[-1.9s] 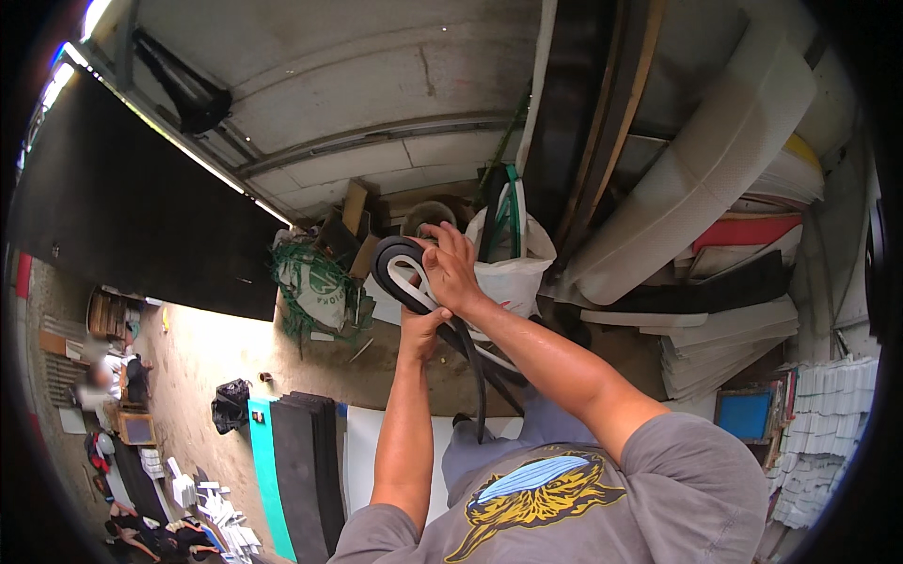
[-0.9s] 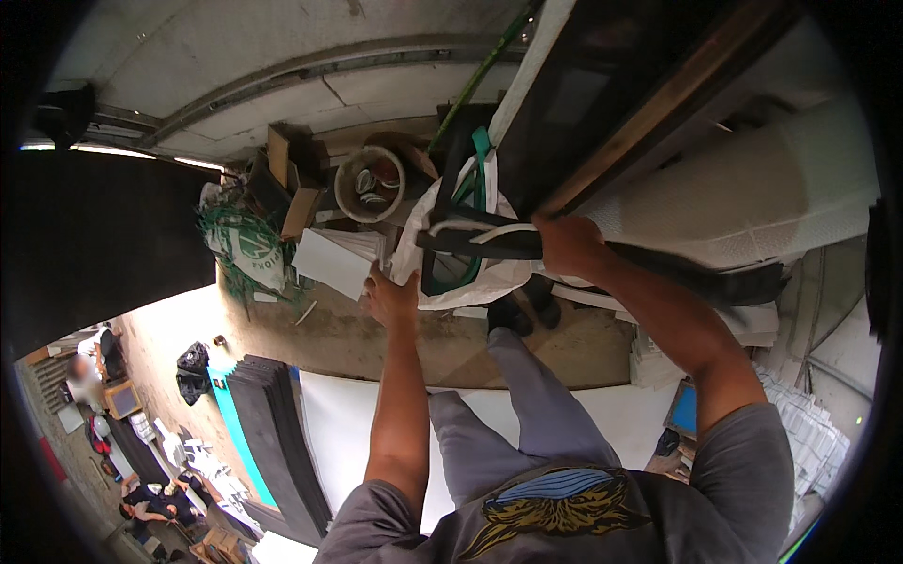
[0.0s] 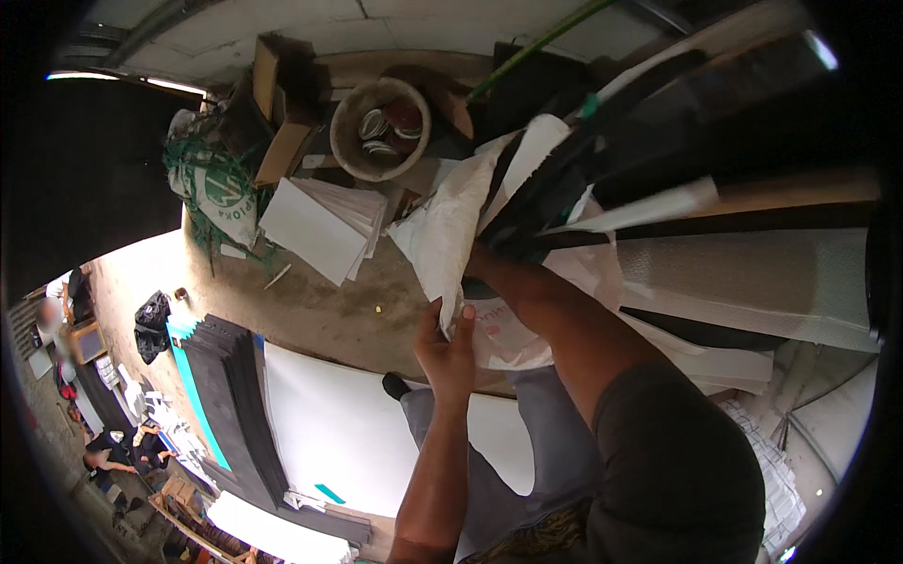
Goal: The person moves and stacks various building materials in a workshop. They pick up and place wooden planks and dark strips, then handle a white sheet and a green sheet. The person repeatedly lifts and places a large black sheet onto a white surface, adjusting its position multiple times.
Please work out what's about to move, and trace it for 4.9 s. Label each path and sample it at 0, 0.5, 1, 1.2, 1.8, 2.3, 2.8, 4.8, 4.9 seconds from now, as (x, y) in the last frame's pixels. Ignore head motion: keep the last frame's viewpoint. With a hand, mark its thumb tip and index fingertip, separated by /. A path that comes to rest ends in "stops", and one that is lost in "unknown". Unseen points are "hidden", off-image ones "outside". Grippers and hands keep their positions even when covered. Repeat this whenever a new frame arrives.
bundle of black and white foam strips: (543, 197) (535, 211) (524, 207) (588, 192) (588, 192) (588, 192) (588, 192) hidden hidden
white woven sack with red lettering: (494, 275) (504, 262) (492, 250) (499, 247) stops
left hand: (469, 308)/(454, 299) (505, 327)/(474, 297) (478, 309)/(439, 281) (472, 298)/(429, 275) (492, 400)/(496, 382) (535, 434)/(532, 433) (632, 429)/(623, 420) (535, 413)/(534, 402) (534, 410)/(533, 398)
right hand: (446, 259)/(436, 243) (524, 240)/(517, 223) (493, 264)/(478, 239) (509, 270)/(508, 235) (573, 424)/(583, 402) (613, 486)/(619, 473) (630, 465)/(631, 456) (494, 426)/(478, 426) (493, 427)/(477, 428)

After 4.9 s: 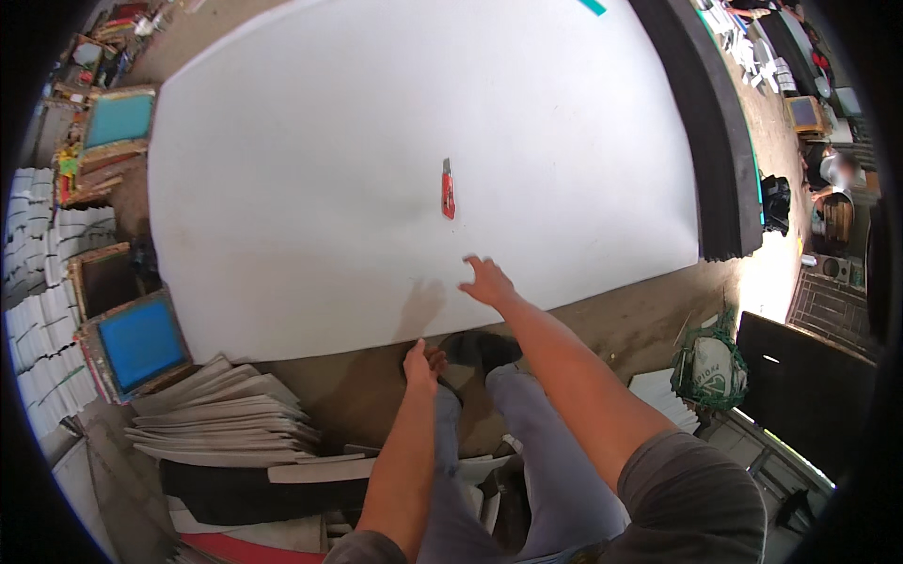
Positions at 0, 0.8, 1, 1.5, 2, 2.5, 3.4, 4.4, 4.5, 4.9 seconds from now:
red utility knife: (447, 192) (588, 293) (589, 302) (599, 274) (598, 262) (605, 250) (620, 259) (597, 276) (595, 275) (588, 278)
large white foam sheet: (423, 166) (502, 186) (514, 189) (527, 189) (533, 182) (543, 169) (408, 183) (526, 173) (528, 168) (536, 173)
left hand: (419, 341)/(424, 344) (381, 326)/(394, 334) (371, 324)/(384, 329) (368, 307)/(381, 314) (366, 296)/(375, 298) (388, 282)/(392, 296) (398, 289)/(401, 281) (362, 298)/(375, 287) stops
right hand: (459, 287)/(470, 259) (572, 285)/(576, 289) (578, 294)/(580, 302) (581, 267)/(586, 280) (581, 254)/(585, 267) (589, 241)/(593, 252) (606, 237)/(603, 234) (587, 261)/(588, 267) (585, 260)/(584, 267) (575, 267)/(580, 276)

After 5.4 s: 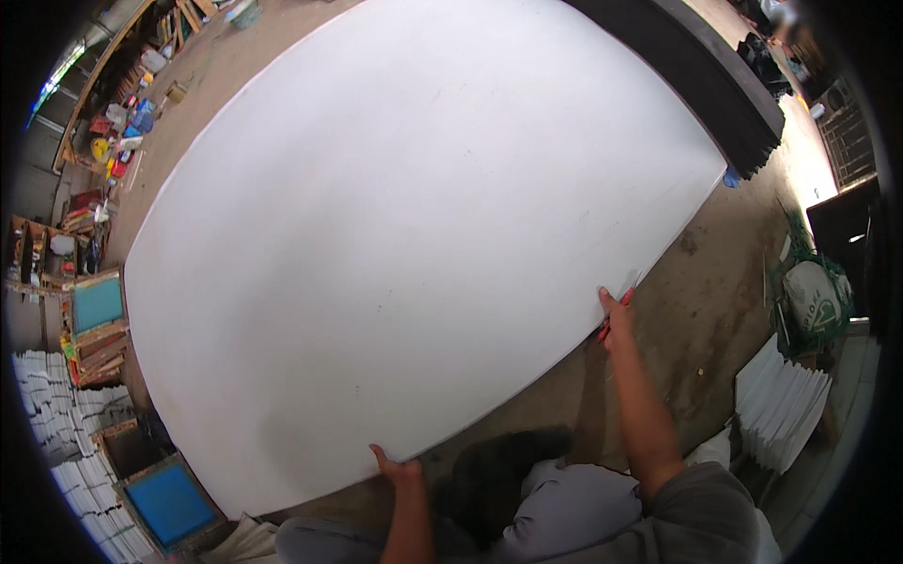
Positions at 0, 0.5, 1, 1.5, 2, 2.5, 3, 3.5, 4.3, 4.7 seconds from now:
red utility knife: (625, 299) (635, 308) (633, 300) (589, 319) (461, 506) outside outside outside (720, 462) (829, 181)
large white foam sheet: (409, 233) (399, 241) (366, 270) (394, 221) stops
left hand: (368, 444)/(378, 430) (386, 451)/(395, 438) (387, 445)/(400, 437) (407, 421)/(424, 425) outside/(465, 559) outside outside outside (629, 436)/(657, 430) (787, 144)/(793, 168)
right hand: (601, 288)/(608, 288) (615, 297)/(626, 295) (618, 295)/(626, 303) (585, 330)/(589, 328) (478, 534)/(474, 534) outside outside outside (786, 464)/(745, 456) (861, 191)/(838, 180)

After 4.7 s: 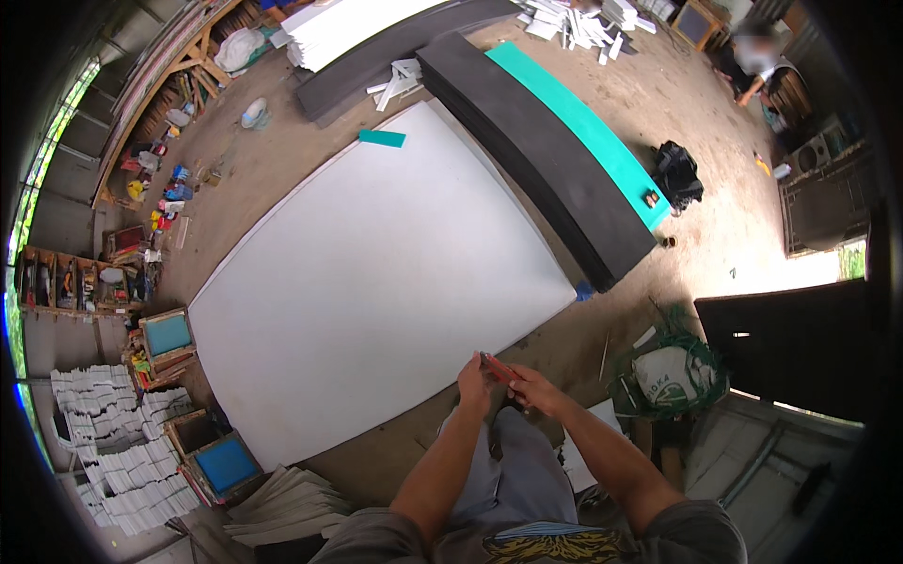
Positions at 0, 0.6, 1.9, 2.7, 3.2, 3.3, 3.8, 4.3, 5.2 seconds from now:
red utility knife: (498, 369) (488, 235) (407, 152) hidden hidden hidden hidden hidden hidden
small green foam piece: (382, 138) (382, 138) (382, 139) (302, 46) (219, 90) (208, 99) (163, 148) (138, 195) (103, 265)
left hand: (474, 352)/(487, 356) (467, 222)/(478, 231) (395, 156)/(404, 166) (317, 58)/(318, 71) (226, 95)/(235, 98) (215, 106)/(224, 109) (166, 154)/(179, 158) (142, 199)/(154, 201) (108, 264)/(115, 264)
right hand: (510, 381)/(499, 372) (494, 245)/(494, 243) (406, 153)/(411, 155) (324, 53)/(325, 64) (236, 87)/(240, 96) (223, 97)/(226, 105) (176, 145)/(181, 150) (147, 191)/(151, 194) (110, 256)/(114, 257)

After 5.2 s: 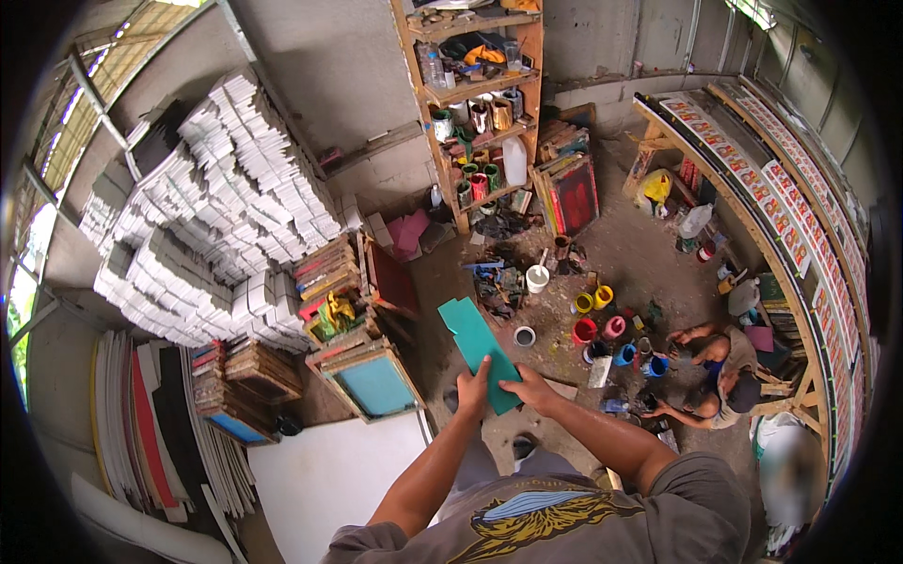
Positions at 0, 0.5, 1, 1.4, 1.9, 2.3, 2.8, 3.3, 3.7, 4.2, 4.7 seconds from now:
small green foam piece: (481, 354) (452, 254) (479, 106) (466, 78) (457, 80) (455, 76) (454, 70) (454, 70) hidden hidden hidden
left hand: (485, 356)/(488, 365) (459, 265)/(460, 274) (479, 140)/(473, 136) (473, 95)/(471, 96) (468, 104)/(464, 94) (471, 108)/(471, 102) (481, 186)/(486, 192) (522, 334)/(515, 342) (542, 456)/(535, 458) outside outside
right hand: (499, 381)/(502, 374) (465, 286)/(471, 280) (484, 132)/(492, 130) (473, 86)/(483, 86) (461, 85)/(472, 81) (464, 85)/(475, 78) (486, 185)/(492, 182) (527, 336)/(534, 337) (554, 466)/(556, 466) outside outside

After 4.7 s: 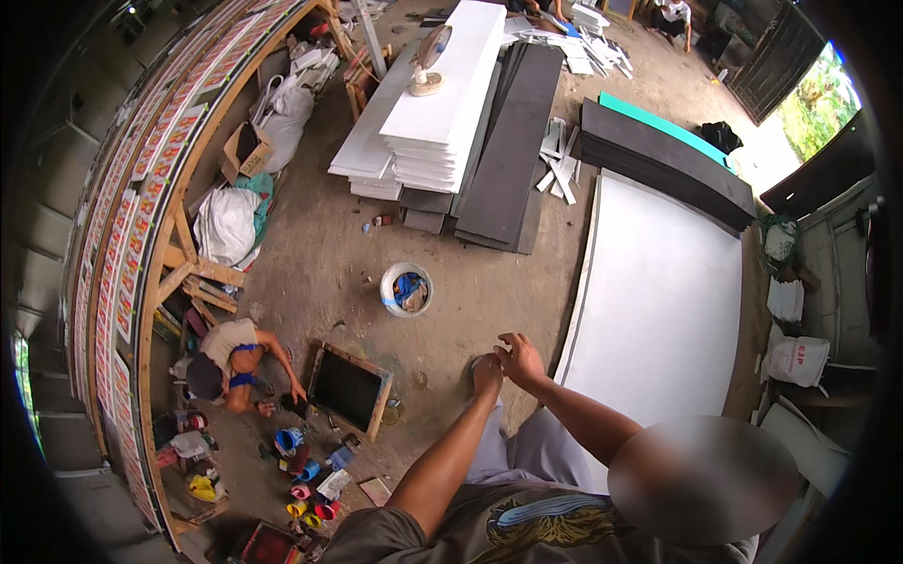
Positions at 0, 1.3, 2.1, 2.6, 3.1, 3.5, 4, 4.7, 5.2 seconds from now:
bunch of long black foam sheets: (511, 144) (511, 144) (518, 133) (509, 129) (511, 126) (506, 127) (505, 127) (518, 108) (518, 108)
left hand: (494, 352)/(504, 360) (518, 168)/(521, 178) (502, 150)/(477, 148) (495, 148)/(472, 146) (493, 146)/(477, 149) (488, 144)/(476, 148) (488, 142)/(477, 146) (552, 141)/(545, 125) (603, 159)/(603, 140)
right hand: (497, 350)/(502, 338) (519, 156)/(524, 152) (536, 122)/(540, 130) (534, 117)/(533, 123) (539, 114)/(538, 122) (537, 118)/(536, 125) (534, 118)/(535, 124) (560, 125)/(561, 116) (628, 167)/(630, 151)

